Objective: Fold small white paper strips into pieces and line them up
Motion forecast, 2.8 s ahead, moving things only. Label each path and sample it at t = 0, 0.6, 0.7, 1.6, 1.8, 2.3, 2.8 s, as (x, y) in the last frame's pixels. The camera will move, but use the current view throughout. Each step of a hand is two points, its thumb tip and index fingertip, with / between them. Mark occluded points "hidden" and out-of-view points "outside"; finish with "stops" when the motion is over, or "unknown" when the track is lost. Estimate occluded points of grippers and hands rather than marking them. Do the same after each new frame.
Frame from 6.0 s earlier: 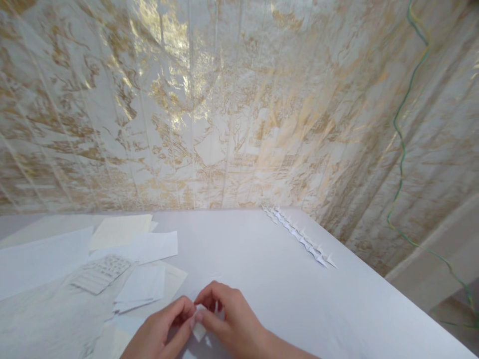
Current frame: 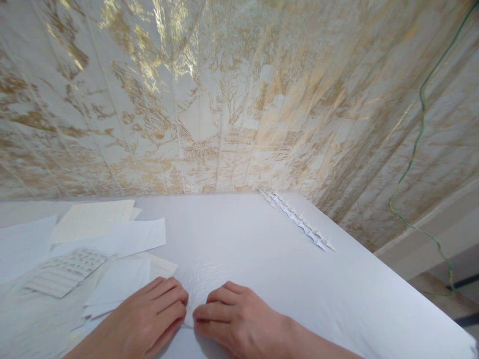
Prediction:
left hand: (181, 308)/(185, 325) (183, 308)/(187, 319) (184, 308)/(186, 319) (187, 307)/(182, 320) (190, 304)/(186, 311) (187, 309)/(190, 305) (189, 311)/(182, 323)
right hand: (203, 343)/(201, 338) (202, 352)/(198, 342) (201, 352)/(199, 343) (199, 352)/(194, 340) (197, 354)/(190, 336) (197, 351)/(190, 338) (197, 350)/(188, 337)

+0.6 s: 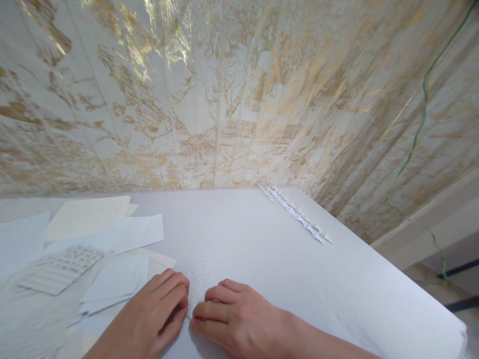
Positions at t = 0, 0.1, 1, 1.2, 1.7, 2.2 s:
small folded white paper: (189, 315) (189, 314) (190, 312) (190, 305) (190, 304) (189, 308)
left hand: (182, 303)/(186, 313) (183, 302)/(186, 313) (186, 301)/(181, 314) (189, 298)/(185, 305) (186, 303)/(189, 299) (188, 305)/(182, 317)
right hand: (201, 344)/(198, 335) (201, 344)/(199, 336) (199, 345)/(193, 333) (196, 346)/(190, 329) stops

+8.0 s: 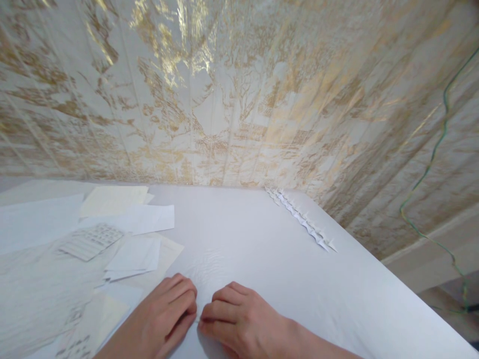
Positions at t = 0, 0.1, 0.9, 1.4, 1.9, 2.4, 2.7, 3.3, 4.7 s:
small folded white paper: (198, 315) (198, 316) (196, 312) (199, 315) (196, 299) (191, 295) (190, 296) (191, 294) (186, 291)
left hand: (193, 307)/(191, 325) (194, 307)/(191, 326) (188, 308)/(192, 312) (181, 314)/(196, 320) (192, 301)/(194, 309) (190, 293)/(186, 307) (187, 288)/(184, 304) (193, 288)/(179, 306) (177, 291)/(177, 298)
right hand: (210, 342)/(203, 340) (209, 342)/(204, 340) (210, 342)/(206, 341) (219, 333)/(207, 343) (198, 300)/(200, 307) (195, 297)/(198, 309) (200, 295)/(199, 305) (196, 288)/(206, 302) (199, 289)/(191, 290)

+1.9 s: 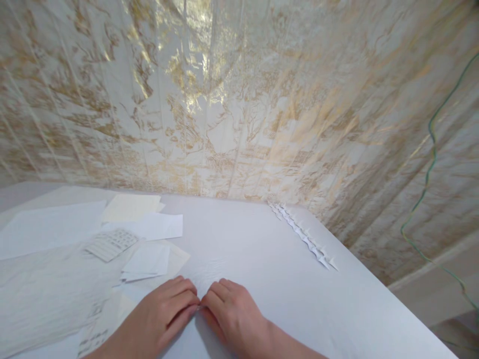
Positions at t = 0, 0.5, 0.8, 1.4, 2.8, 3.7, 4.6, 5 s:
small folded white paper: (200, 306) (197, 301) (196, 301) (196, 300) (192, 296) (194, 295) (191, 298) (192, 302)
left hand: (196, 307)/(198, 316) (197, 298)/(192, 312) (194, 293)/(190, 308) (199, 294)/(185, 310) (184, 296)/(183, 303) (188, 288)/(189, 288) (188, 303)/(196, 306) (187, 307)/(190, 314)
right hand: (202, 308)/(204, 315) (200, 303)/(202, 316) (205, 301)/(203, 312) (201, 294)/(210, 309) (203, 296)/(197, 296) (198, 295)/(205, 304) (199, 299)/(195, 300) (198, 295)/(199, 300)

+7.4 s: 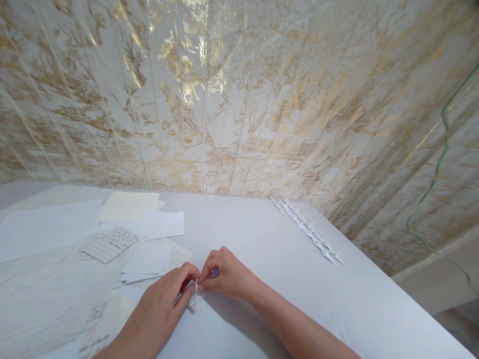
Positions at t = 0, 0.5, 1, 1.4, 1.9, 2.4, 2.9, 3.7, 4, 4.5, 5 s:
small folded white paper: (193, 296) (191, 299) (194, 266) (194, 276) (193, 275) (195, 278) (192, 274) (191, 275) (193, 276) (194, 277) (198, 274)
left hand: (193, 285)/(197, 287) (200, 281)/(200, 278) (201, 266)/(201, 264) (209, 282)/(212, 279) (206, 272)/(210, 281) (204, 272)/(207, 283) (202, 271)/(200, 283) (203, 271)/(202, 276) (203, 273)/(203, 281) (198, 270)/(200, 283) (208, 274)/(205, 276)
right hand: (196, 290)/(197, 288) (193, 292)/(199, 289) (203, 267)/(207, 272) (200, 272)/(196, 270) (205, 270)/(193, 277) (204, 273)/(197, 275) (200, 269)/(200, 269) (194, 275)/(198, 265) (197, 263)/(204, 267) (205, 252)/(202, 267) (204, 257)/(211, 265)

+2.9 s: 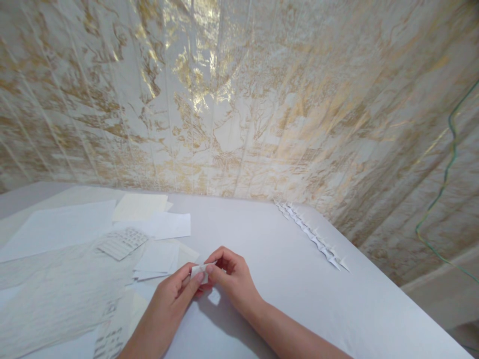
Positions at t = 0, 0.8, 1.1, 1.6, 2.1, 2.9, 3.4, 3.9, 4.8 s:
small folded white paper: (200, 273) (198, 274) (200, 276) (202, 277) (206, 274) (207, 292) (204, 295) (203, 294) (207, 285)
left hand: (209, 271)/(206, 282) (211, 271)/(209, 276) (210, 273)/(209, 281) (205, 270)/(206, 283) (215, 274)/(212, 277) (199, 291)/(203, 301) (198, 299)/(205, 298) (199, 294)/(204, 291) (209, 278)/(207, 287)
right hand: (207, 269)/(207, 269) (201, 275)/(205, 265) (205, 263)/(211, 267) (212, 253)/(209, 267) (211, 257)/(217, 266) (215, 259)/(210, 253) (210, 297)/(210, 292) (209, 291)/(209, 295) (212, 281)/(212, 279)

